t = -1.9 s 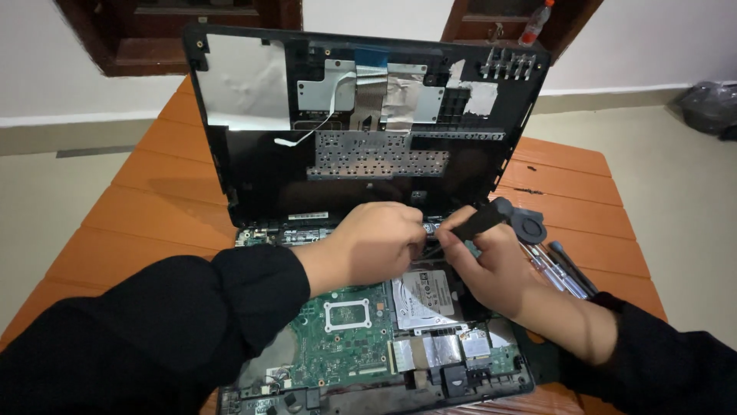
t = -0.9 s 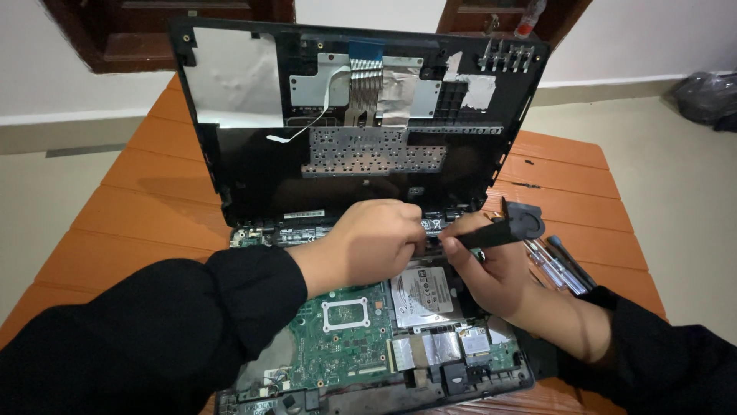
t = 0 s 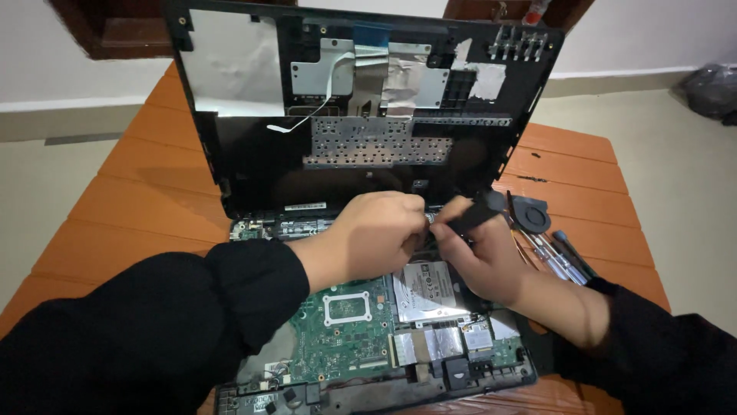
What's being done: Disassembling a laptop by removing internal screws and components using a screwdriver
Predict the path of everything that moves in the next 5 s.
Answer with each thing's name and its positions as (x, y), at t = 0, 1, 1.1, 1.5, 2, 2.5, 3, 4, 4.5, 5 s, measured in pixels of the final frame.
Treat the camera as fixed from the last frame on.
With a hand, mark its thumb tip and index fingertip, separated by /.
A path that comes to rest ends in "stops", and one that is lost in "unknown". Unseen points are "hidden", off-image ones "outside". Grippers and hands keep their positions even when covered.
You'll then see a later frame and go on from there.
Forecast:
black-handled screwdriver: (465, 221) (495, 221) (496, 219) (490, 214) (485, 214) (497, 220) (484, 219) (493, 216) (482, 213) (485, 218)
right hand: (437, 228)/(436, 239) (460, 224)/(451, 236) (465, 221)/(455, 234) (459, 217)/(450, 231) (452, 217)/(447, 235) (461, 219)/(450, 240) (453, 224)/(449, 250) (460, 217)/(454, 242) (448, 219)/(448, 243) (449, 223)/(447, 247)

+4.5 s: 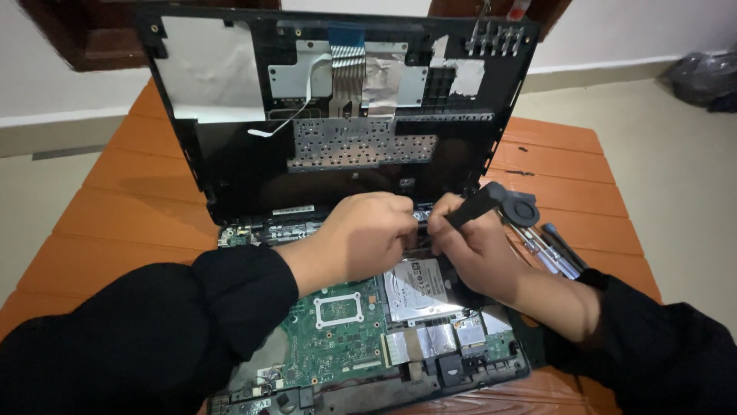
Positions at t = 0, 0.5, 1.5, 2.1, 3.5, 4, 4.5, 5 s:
black-handled screwdriver: (465, 212) (468, 217) (464, 220) (480, 212) (472, 214) (454, 224) (475, 204) (472, 219)
right hand: (432, 219)/(433, 243) (433, 224)/(433, 247) (429, 225)/(428, 243) (444, 217)/(439, 234) (440, 217)/(433, 235) (420, 236)/(425, 246) (442, 207)/(434, 229) (437, 221)/(432, 238)

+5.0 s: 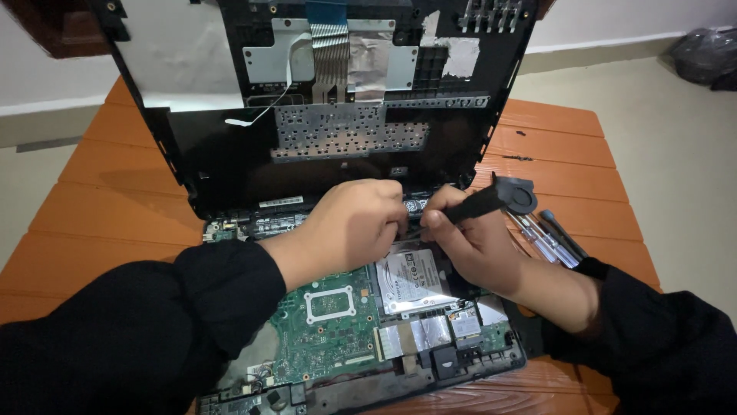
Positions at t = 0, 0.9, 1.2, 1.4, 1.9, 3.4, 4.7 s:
right hand: (430, 212)/(426, 229) (428, 221)/(421, 234) (421, 217)/(417, 233) (418, 215)/(419, 235) (421, 217)/(425, 239) (439, 211)/(432, 229) (420, 226)/(423, 241)

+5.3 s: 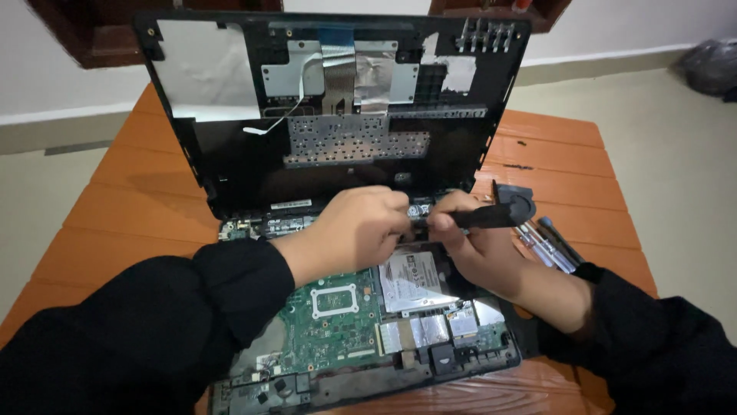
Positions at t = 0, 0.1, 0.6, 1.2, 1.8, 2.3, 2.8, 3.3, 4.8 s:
black-handled screwdriver: (474, 218) (480, 218) (459, 215) (468, 214) (461, 211) (470, 205) (453, 216) (463, 221) (464, 221)
left hand: (394, 231)/(391, 236) (392, 223)/(392, 233) (392, 220)/(390, 231) (391, 225)/(389, 232) (395, 224)/(389, 234) (392, 223)/(390, 233) (389, 217)/(395, 228) (384, 239)/(387, 248) (359, 239)/(374, 246)
right hand: (437, 216)/(428, 227) (442, 218)/(433, 233) (428, 221)/(431, 237) (435, 213)/(431, 234) (425, 214)/(429, 240) (438, 208)/(429, 228) (421, 225)/(418, 235) (429, 227)/(422, 233) (428, 222)/(422, 235)

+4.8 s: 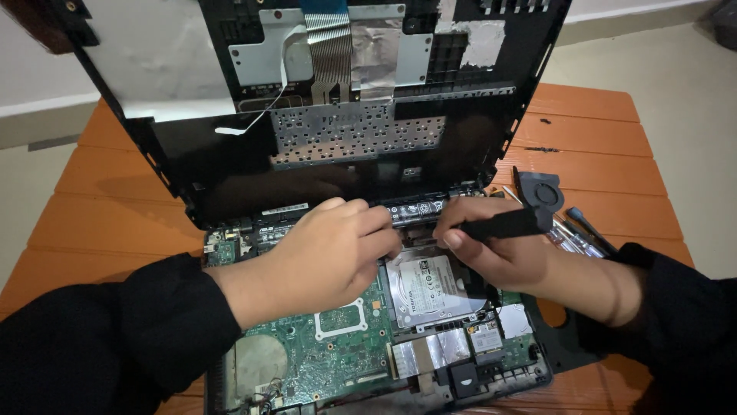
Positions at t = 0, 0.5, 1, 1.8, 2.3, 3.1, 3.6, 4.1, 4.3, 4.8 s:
black-handled screwdriver: (489, 227) (481, 212) (468, 233) (480, 232) (479, 230) (431, 233) (430, 224) (428, 226) (429, 227) (427, 233)
left hand: (366, 251)/(383, 257) (369, 251)/(384, 259) (372, 252)/(384, 254) (370, 252)/(384, 257) (373, 253)/(388, 252) (371, 262)/(390, 247) (375, 262)/(395, 255) (372, 257)/(413, 232) (372, 256)/(413, 235) (385, 254)/(404, 234)
right hand: (446, 230)/(439, 243) (440, 220)/(440, 243) (425, 237)/(428, 244) (436, 229)/(439, 250) (439, 229)/(441, 244) (450, 236)/(450, 204) (454, 229)/(445, 207) (443, 235)/(434, 214) (442, 238)/(432, 214) (443, 243)/(430, 219)

